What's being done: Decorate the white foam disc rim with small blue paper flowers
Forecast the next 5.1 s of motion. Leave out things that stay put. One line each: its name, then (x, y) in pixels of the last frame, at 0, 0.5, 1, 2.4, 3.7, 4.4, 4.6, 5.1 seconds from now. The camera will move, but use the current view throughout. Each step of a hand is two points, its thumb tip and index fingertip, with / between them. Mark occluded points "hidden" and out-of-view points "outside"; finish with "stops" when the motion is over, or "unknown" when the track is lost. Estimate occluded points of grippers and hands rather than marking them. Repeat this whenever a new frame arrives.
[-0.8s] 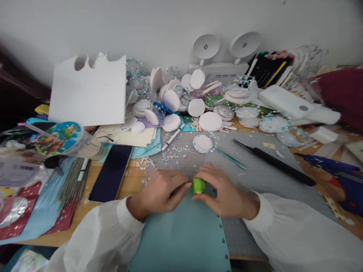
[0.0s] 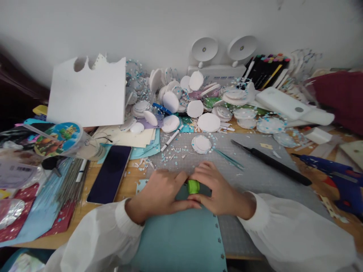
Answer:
small green flower punch: (193, 187) (199, 183) (196, 187) (201, 184) (204, 177) (201, 176) (207, 170) (217, 158)
light blue paper sheet with punched edges: (179, 234) (180, 231) (176, 235) (177, 234) (178, 240) (178, 237) (177, 236) (176, 226)
left hand: (201, 207)/(184, 184) (199, 210)/(187, 181) (203, 211)/(189, 184) (199, 207)/(189, 178) (207, 202)/(190, 171) (202, 202)/(195, 165) (202, 203)/(194, 163) (195, 190)/(195, 172)
right hand: (188, 194)/(192, 188) (193, 196)/(193, 182) (190, 195)/(195, 189) (194, 193)/(198, 185) (197, 186)/(197, 176) (195, 181)/(192, 175) (209, 166)/(200, 176) (227, 149)/(202, 168)

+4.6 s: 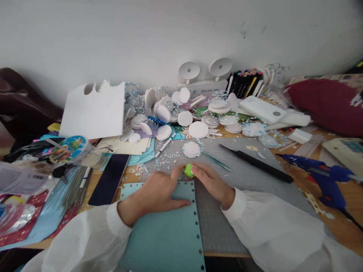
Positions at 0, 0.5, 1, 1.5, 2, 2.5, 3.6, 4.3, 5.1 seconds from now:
small green flower punch: (189, 170) (200, 161) (198, 160) (188, 171) (180, 176) (176, 173) (183, 169) (187, 162) (187, 162)
light blue paper sheet with punched edges: (163, 230) (164, 222) (164, 215) (164, 213) (164, 213) (164, 213) (164, 213) (162, 239) (177, 258)
left hand: (190, 202)/(183, 166) (185, 191)/(185, 175) (183, 190)/(185, 177) (180, 185)/(180, 188) (180, 180)/(177, 178) (177, 177)/(175, 172) (176, 177)/(176, 162) (159, 200)/(165, 186) (174, 205)/(181, 206)
right hand: (190, 166)/(187, 177) (208, 152)/(188, 170) (200, 158)/(190, 156) (184, 175)/(183, 167) (180, 182)/(177, 173) (189, 171)/(186, 172) (184, 174)/(181, 166) (200, 165)/(194, 159) (198, 213)/(194, 208)

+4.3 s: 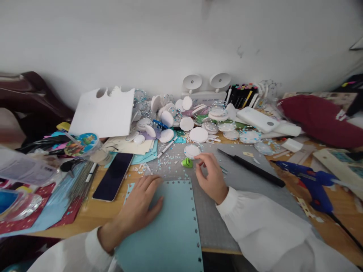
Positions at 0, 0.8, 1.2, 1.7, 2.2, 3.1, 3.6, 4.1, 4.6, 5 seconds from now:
light blue paper sheet with punched edges: (162, 230) (174, 248) (179, 240) (181, 235) (184, 239) (186, 239) (180, 239) (177, 234) (177, 238) (181, 240)
left hand: (160, 196)/(166, 182) (174, 200)/(180, 202) (169, 197)/(177, 196) (171, 203)/(175, 198) (184, 216)/(185, 192) (183, 217)/(184, 192) (179, 226)/(178, 199) (171, 229)/(167, 197) (183, 227)/(173, 195) (185, 228)/(178, 197)
right hand: (199, 165)/(194, 159) (196, 209)/(192, 204) (196, 193)/(194, 196) (200, 200)/(193, 196) (190, 212)/(187, 197) (200, 224)/(198, 198) (187, 222)/(178, 197) (187, 222)/(178, 197) (186, 215)/(178, 197) (188, 217)/(178, 199)

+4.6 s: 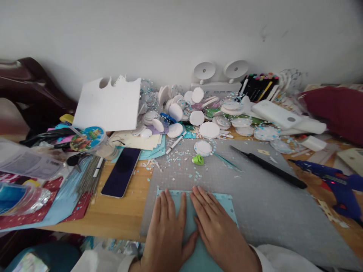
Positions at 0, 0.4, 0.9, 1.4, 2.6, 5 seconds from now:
light blue paper sheet with punched edges: (192, 239) (195, 241) (194, 239) (187, 245) (185, 232) (182, 227)
long black craft knife: (269, 167) (269, 167) (269, 167) (264, 163) (264, 215) (240, 202)
left hand: (195, 226)/(185, 194) (198, 228)/(190, 196) (203, 244)/(194, 200) (193, 249)/(197, 200) (201, 235)/(203, 199) unknown
right hand: (199, 215)/(189, 196) (201, 217)/(189, 197) (215, 217)/(198, 205) (266, 168)/(262, 160) (288, 226)/(261, 213) (254, 209)/(231, 201)

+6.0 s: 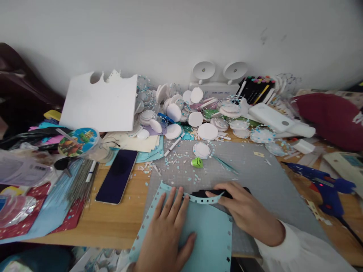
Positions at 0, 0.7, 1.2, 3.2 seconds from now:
light blue paper sheet with punched edges: (184, 238) (191, 246) (193, 245) (245, 263)
long black craft knife: (216, 194) (214, 200) (215, 180) (272, 182)
narrow punched blue paper strip: (192, 198) (210, 219) (207, 221) hidden
left hand: (191, 232)/(191, 197) (197, 252)/(187, 198) (198, 251)/(191, 205) outside/(112, 264)
right hand: (229, 199)/(206, 194) (231, 206)/(207, 198) (229, 191)/(213, 177) (285, 228)/(262, 226)

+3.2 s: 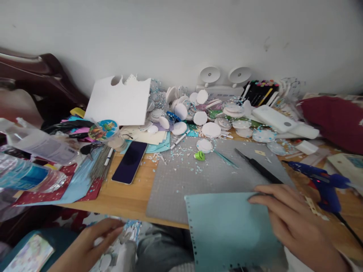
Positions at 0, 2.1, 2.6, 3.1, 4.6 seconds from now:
small green flower punch: (200, 156) (200, 156) (200, 156) (200, 156) (209, 149)
light blue paper sheet with punched edges: (234, 231) (232, 223) (233, 222) (231, 216) (198, 195)
right hand: (271, 205)/(251, 204) (263, 203)/(246, 201) (266, 201)/(247, 201) (270, 200)/(254, 196) (213, 144)/(202, 147)

